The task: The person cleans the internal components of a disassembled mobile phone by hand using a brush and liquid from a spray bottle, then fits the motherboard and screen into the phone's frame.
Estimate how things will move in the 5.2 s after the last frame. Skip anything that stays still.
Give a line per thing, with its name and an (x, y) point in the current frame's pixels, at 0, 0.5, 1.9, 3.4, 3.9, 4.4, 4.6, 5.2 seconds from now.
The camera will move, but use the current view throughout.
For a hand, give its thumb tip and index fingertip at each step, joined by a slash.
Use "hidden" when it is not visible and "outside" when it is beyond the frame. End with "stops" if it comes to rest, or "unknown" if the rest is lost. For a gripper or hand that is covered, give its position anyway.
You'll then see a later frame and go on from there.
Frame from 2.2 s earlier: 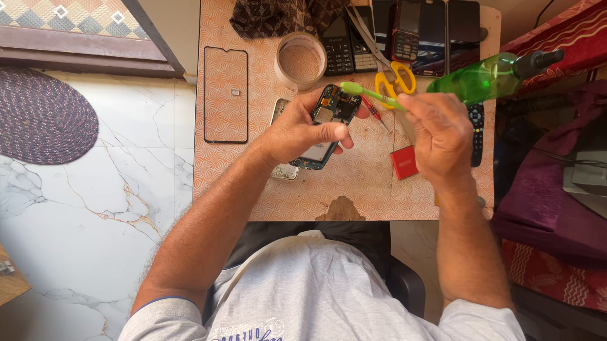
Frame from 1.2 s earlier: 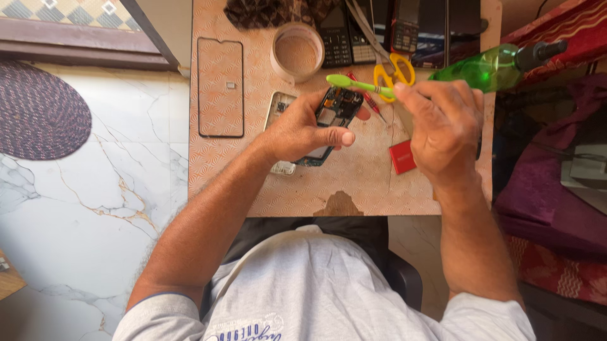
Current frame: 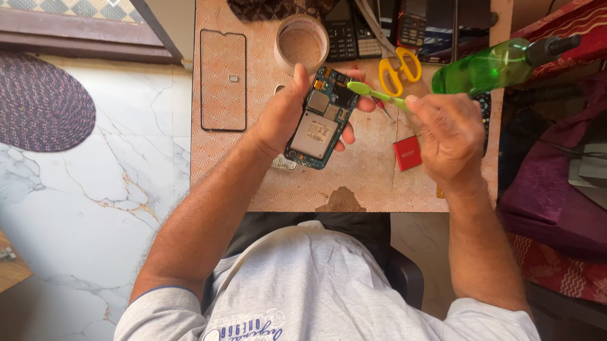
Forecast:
smartphone with exposed motherboard: (322, 117) (320, 118) (321, 115) (314, 101) (312, 100) (316, 113) (319, 113) (323, 120)
green toothbrush: (406, 104) (405, 114) (395, 117) (339, 152) (360, 152) (395, 117) (405, 112) (387, 96)
left hand: (294, 62)/(360, 72) (289, 58)/(357, 73) (288, 58)/(356, 72) (288, 57)/(341, 60) (286, 49)/(334, 62) (284, 53)/(352, 71) (282, 55)/(353, 74) (296, 61)/(365, 79)
right hand: (417, 108)/(412, 99) (412, 121)/(406, 113) (405, 125)/(396, 117) (362, 155)/(344, 149) (383, 151)/(369, 147) (405, 122)/(397, 118) (413, 120)/(403, 114) (396, 105)/(391, 93)

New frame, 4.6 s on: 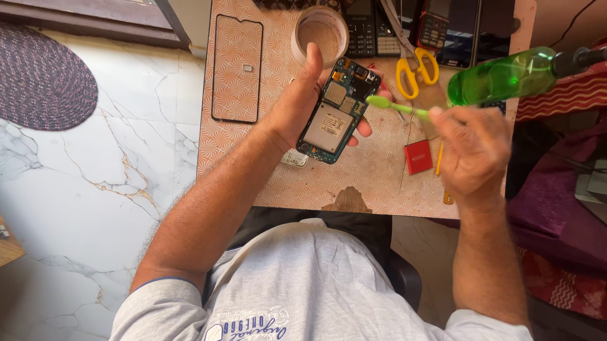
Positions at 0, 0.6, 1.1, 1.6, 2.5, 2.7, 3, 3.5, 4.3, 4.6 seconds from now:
smartphone with exposed motherboard: (339, 110) (343, 118) (336, 110) (337, 103) (350, 115) (352, 121) (352, 126) (350, 128) (354, 128) (358, 134)
green toothbrush: (427, 115) (411, 97) (382, 119) (346, 155) (425, 123) (424, 111) (408, 106) (405, 105) (419, 104) (426, 114)
left hand: (307, 47)/(376, 72) (322, 54)/(388, 79) (306, 48)/(377, 66) (322, 51)/(342, 47) (354, 118)/(376, 56) (359, 127)/(385, 64) (368, 136)/(387, 78) (368, 139)/(388, 82) (372, 140)/(395, 84) (377, 144)/(399, 88)
right hand: (434, 123)/(426, 117) (418, 107)/(416, 94) (403, 122)/(392, 115) (338, 147)/(351, 131) (428, 134)/(433, 113) (434, 116)/(423, 100) (416, 110)/(412, 92) (409, 112)/(409, 101) (413, 110)/(414, 98) (423, 119)/(428, 108)

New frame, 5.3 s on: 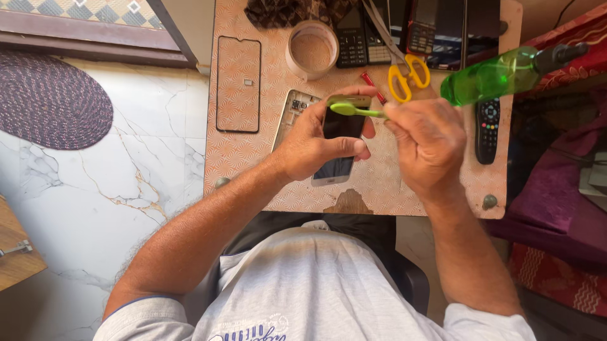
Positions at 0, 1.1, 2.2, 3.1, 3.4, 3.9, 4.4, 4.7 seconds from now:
green toothbrush: (391, 116) (395, 117) (403, 118) (395, 116) (386, 124) (396, 118) (391, 124) (397, 121)

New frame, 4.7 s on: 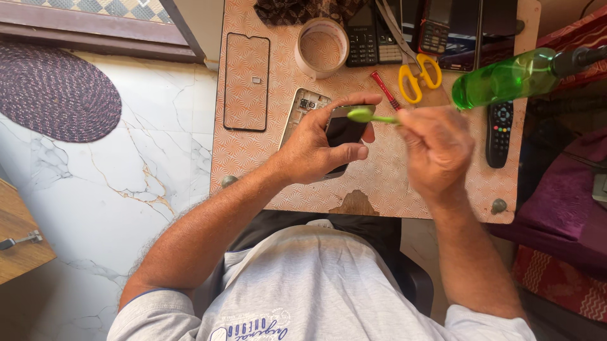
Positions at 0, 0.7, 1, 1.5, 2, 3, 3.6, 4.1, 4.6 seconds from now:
smartphone with exposed motherboard: (342, 142) (344, 144) (345, 146) (345, 147) (345, 145) (342, 139) (326, 102) (293, 96) (293, 96)
green toothbrush: (403, 121) (401, 119) (403, 123) (406, 125) (401, 123) (401, 120) (377, 160) (398, 156) (398, 157)
left hand: (367, 158)/(378, 100) (372, 160)/(380, 102) (369, 157)/(381, 100) (371, 161)/(381, 102) (371, 159)/(379, 101) (370, 154)/(379, 95) (321, 73)/(342, 67) (298, 76)/(300, 53) (276, 73)/(298, 68)
right hand: (395, 124)/(403, 117) (391, 122)/(398, 114) (390, 122)/(397, 118) (404, 122)/(411, 116) (392, 124)/(401, 118) (392, 123)/(401, 116) (372, 163)/(374, 156) (392, 157)/(399, 150) (373, 159)/(395, 137)

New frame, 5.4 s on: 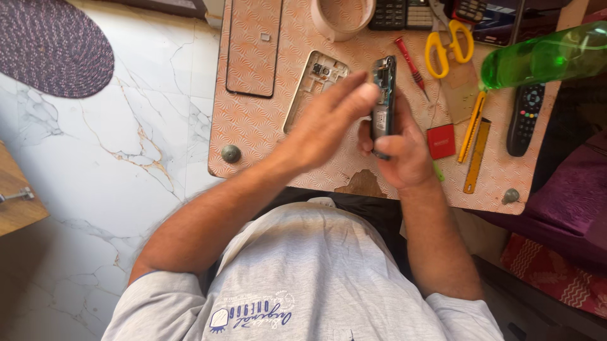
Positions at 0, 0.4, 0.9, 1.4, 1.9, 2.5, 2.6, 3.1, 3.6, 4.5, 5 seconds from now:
smartphone with exposed motherboard: (383, 107) (390, 113) (390, 114) (394, 118) (397, 109) (367, 127) (359, 126) (348, 123) stops
green toothbrush: (424, 150) (424, 150) (424, 150) (424, 150) (424, 150) (424, 150) (424, 150) (417, 134) (414, 141) (397, 115) (404, 131)
white phone housing frame: (316, 96) (318, 97) (323, 101) (332, 100) (331, 109) (311, 107) (310, 105) (316, 102) (321, 106) (322, 135) (325, 134)
left hand: (369, 89)/(366, 71) (326, 105)/(291, 59) (327, 104)/(296, 48) (316, 99)/(296, 47) (315, 100)/(320, 86) (301, 89)/(308, 86) (301, 89)/(306, 85) (312, 101)/(315, 94) (310, 115)/(344, 82) (313, 84)/(367, 89) (299, 72)/(372, 94)
right hand: (380, 141)/(374, 86) (426, 120)/(364, 108) (426, 120)/(368, 111) (430, 123)/(369, 107) (429, 122)/(378, 95) (377, 129)/(367, 113) (365, 129)/(362, 117) (406, 126)/(414, 121) (410, 143)/(419, 133) (394, 125)/(398, 107) (405, 139)/(409, 125)

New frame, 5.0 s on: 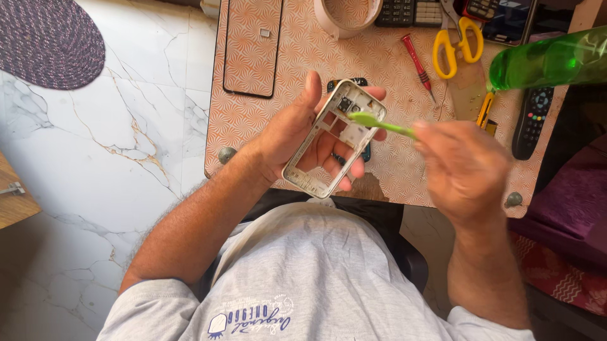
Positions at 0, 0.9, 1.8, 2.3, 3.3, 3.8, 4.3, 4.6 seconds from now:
white phone housing frame: (334, 138) (321, 131) (320, 145) (319, 147) (318, 150) (321, 147) (345, 146) (303, 103)
red precision screwdriver: (419, 68) (419, 68) (404, 136) (427, 129) (430, 66) (414, 67) stops
left hand: (306, 71)/(380, 94) (302, 73)/(367, 89) (298, 80)/(373, 109) (296, 81)/(373, 109) (298, 134)/(371, 121) (299, 146)/(370, 120) (318, 190)/(367, 127) (279, 93)/(325, 71)
right hand: (414, 142)/(419, 129) (420, 70)/(426, 51) (404, 145)/(421, 128) (427, 137)/(448, 120) (422, 70)/(434, 59) (397, 126)/(391, 101) (373, 140)/(379, 111) (365, 136)/(397, 93)

